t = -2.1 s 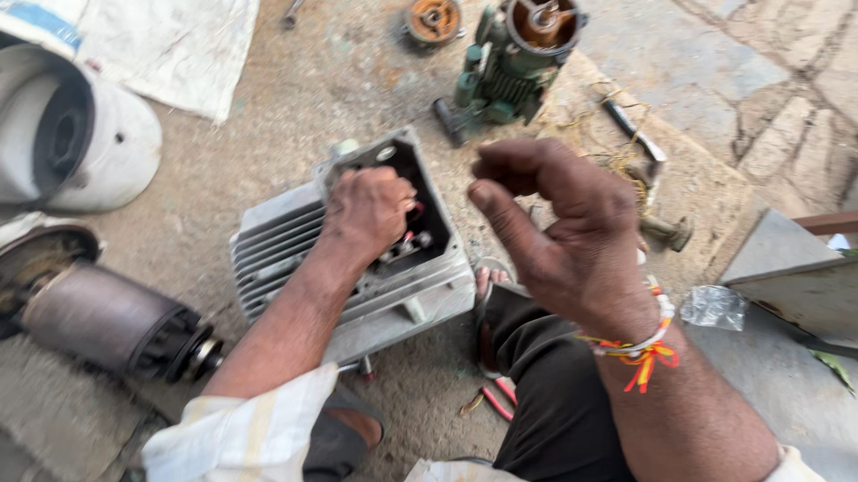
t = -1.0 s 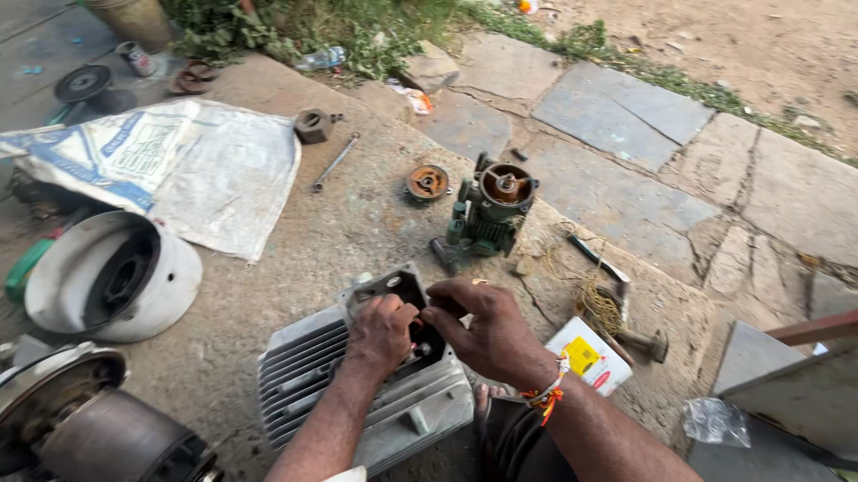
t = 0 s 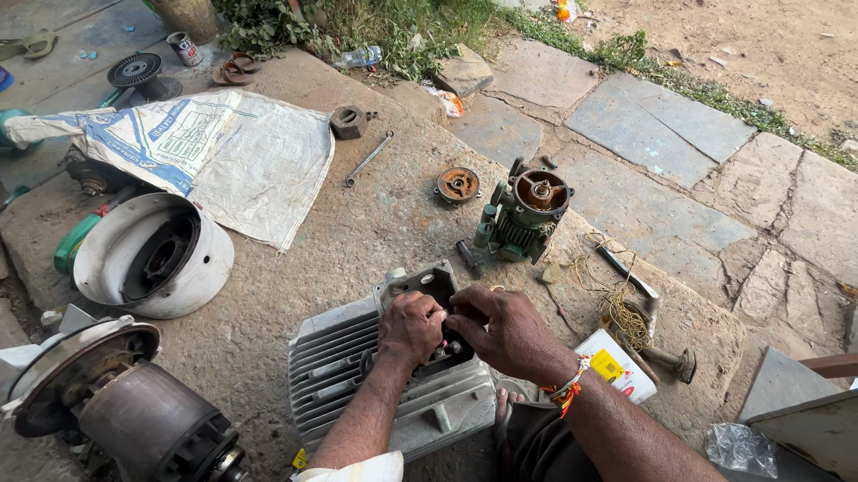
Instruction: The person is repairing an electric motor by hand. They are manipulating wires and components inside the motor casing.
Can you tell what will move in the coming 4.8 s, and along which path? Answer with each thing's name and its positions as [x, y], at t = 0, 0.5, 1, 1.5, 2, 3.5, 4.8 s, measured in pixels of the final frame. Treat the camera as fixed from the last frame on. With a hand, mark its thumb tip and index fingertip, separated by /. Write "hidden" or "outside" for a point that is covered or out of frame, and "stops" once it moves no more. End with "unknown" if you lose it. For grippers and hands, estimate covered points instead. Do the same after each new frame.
left hand: [444, 313]/[438, 316] [447, 313]/[445, 311] [438, 313]/[427, 309] [423, 313]/[422, 307] [429, 313]/[419, 311] [440, 332]/[434, 313] [445, 328]/[433, 319]
right hand: [451, 325]/[454, 303] [454, 315]/[457, 299] [411, 319]/[419, 299] [317, 420]/[306, 336] [337, 367]/[332, 349] [364, 360]/[370, 344] [366, 361]/[379, 344]

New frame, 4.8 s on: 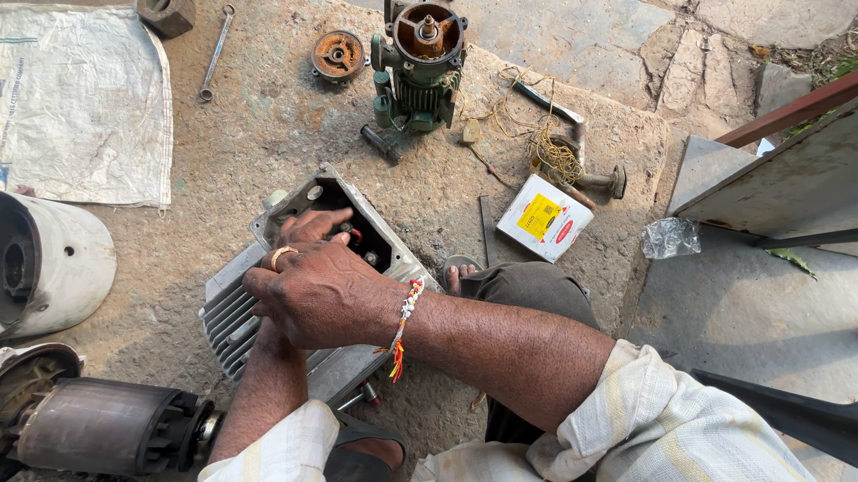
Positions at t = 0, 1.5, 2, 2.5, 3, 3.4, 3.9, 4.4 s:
left hand: [358, 239]/[344, 234] [350, 238]/[347, 221] [352, 235]/[350, 220] stops

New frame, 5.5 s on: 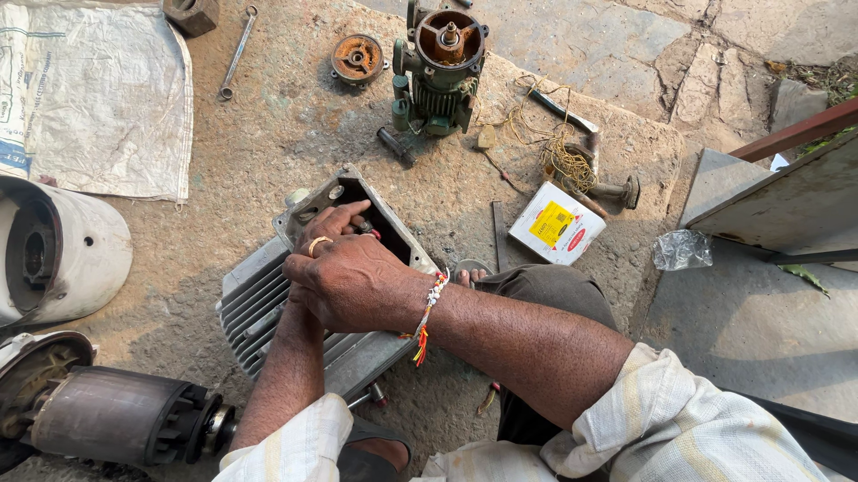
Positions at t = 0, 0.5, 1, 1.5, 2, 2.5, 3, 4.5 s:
left hand: [382, 232]/[367, 206] [367, 233]/[371, 220] [368, 237]/[371, 221] [372, 234]/[364, 218] [368, 229]/[367, 219] [374, 224]/[365, 213] [379, 227]/[370, 220] [361, 238]/[367, 229]
right hand: [301, 300]/[308, 282] [357, 143]/[369, 131] [401, 220]/[403, 201] [385, 242]/[391, 232] [382, 241]/[390, 234] [387, 238]/[389, 230] [389, 236]/[386, 234] [376, 246]/[370, 232]

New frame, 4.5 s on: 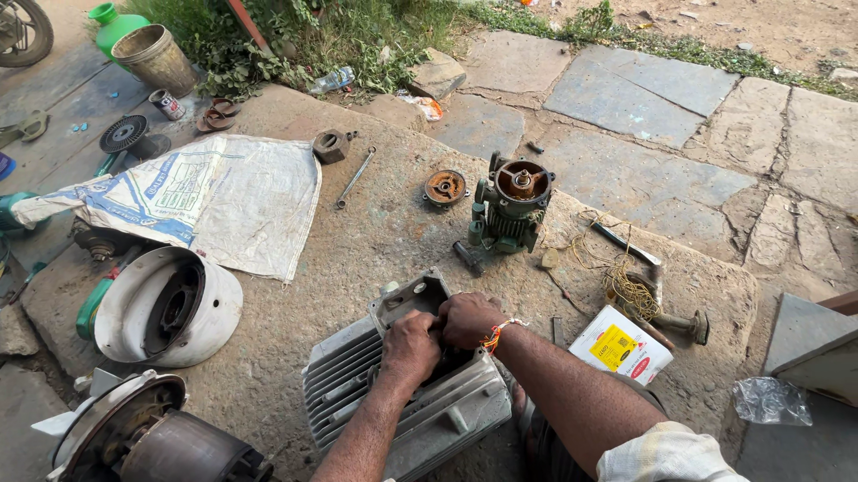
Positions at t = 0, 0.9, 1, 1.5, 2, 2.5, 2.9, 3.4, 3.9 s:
red motor wires with ring terminals: hidden hidden hidden hidden hidden [433, 352] [427, 350] [420, 348] [413, 347]
left hand: [432, 329]/[438, 322] [423, 333]/[430, 330] [425, 333]/[426, 333] [421, 334]/[424, 331] [417, 344]/[416, 340] [424, 351]/[421, 336] [423, 339]/[422, 341] [415, 339]/[418, 329] [381, 336]/[383, 326]

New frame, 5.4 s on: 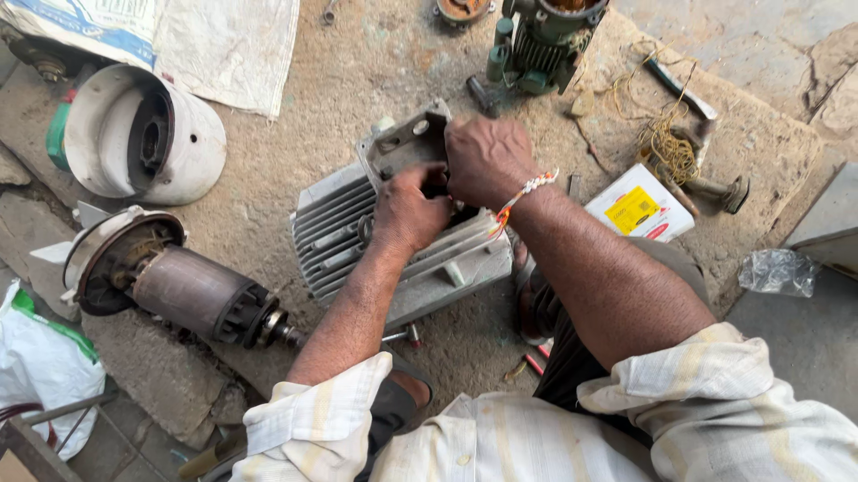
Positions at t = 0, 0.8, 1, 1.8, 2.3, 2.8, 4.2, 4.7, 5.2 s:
left hand: [453, 190]/[445, 168] [461, 171]/[449, 180] [458, 169]/[447, 179] [457, 170]/[443, 169] [457, 171]/[450, 166] [464, 172]/[460, 173] [456, 173]/[456, 162] [454, 175]/[457, 162] [441, 178]/[443, 137]
right hand: [461, 173]/[469, 151] [473, 153]/[472, 148] [451, 165]/[479, 160] [454, 170]/[463, 159] [469, 163]/[455, 155] [470, 166]/[467, 150] [460, 168]/[460, 163] [466, 166]/[455, 160] [454, 179]/[437, 165]

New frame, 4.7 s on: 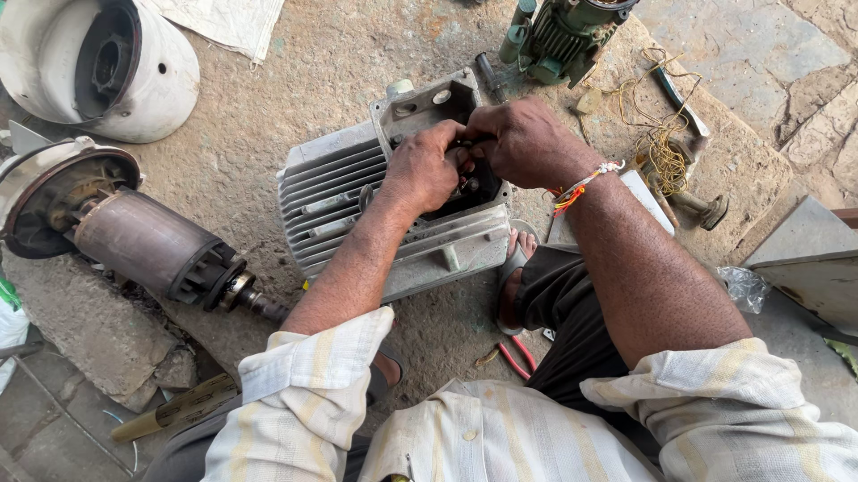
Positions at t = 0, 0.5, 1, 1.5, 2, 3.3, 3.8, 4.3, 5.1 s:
red motor wires with ring terminals: [468, 150] [459, 159] [459, 149] [419, 170] [431, 171] stops
small metal nuts and washers: hidden hidden hidden [389, 223] hidden [349, 243] [359, 229] [367, 227] hidden
left hand: [465, 154]/[469, 141] [451, 156]/[460, 112] [459, 164]/[453, 123] [351, 196]/[388, 177] [315, 217]/[383, 205] [348, 249]/[354, 226] [353, 241]/[359, 226] [361, 244]/[367, 232] [340, 244]/[353, 228]
right hand: [483, 146]/[471, 138] [469, 159]/[453, 141] [481, 139]/[465, 133] [430, 181]/[428, 161] [385, 248]/[376, 225] [358, 249]/[346, 237] [364, 231]/[366, 219] [371, 219]/[374, 212] [358, 261]/[358, 246]

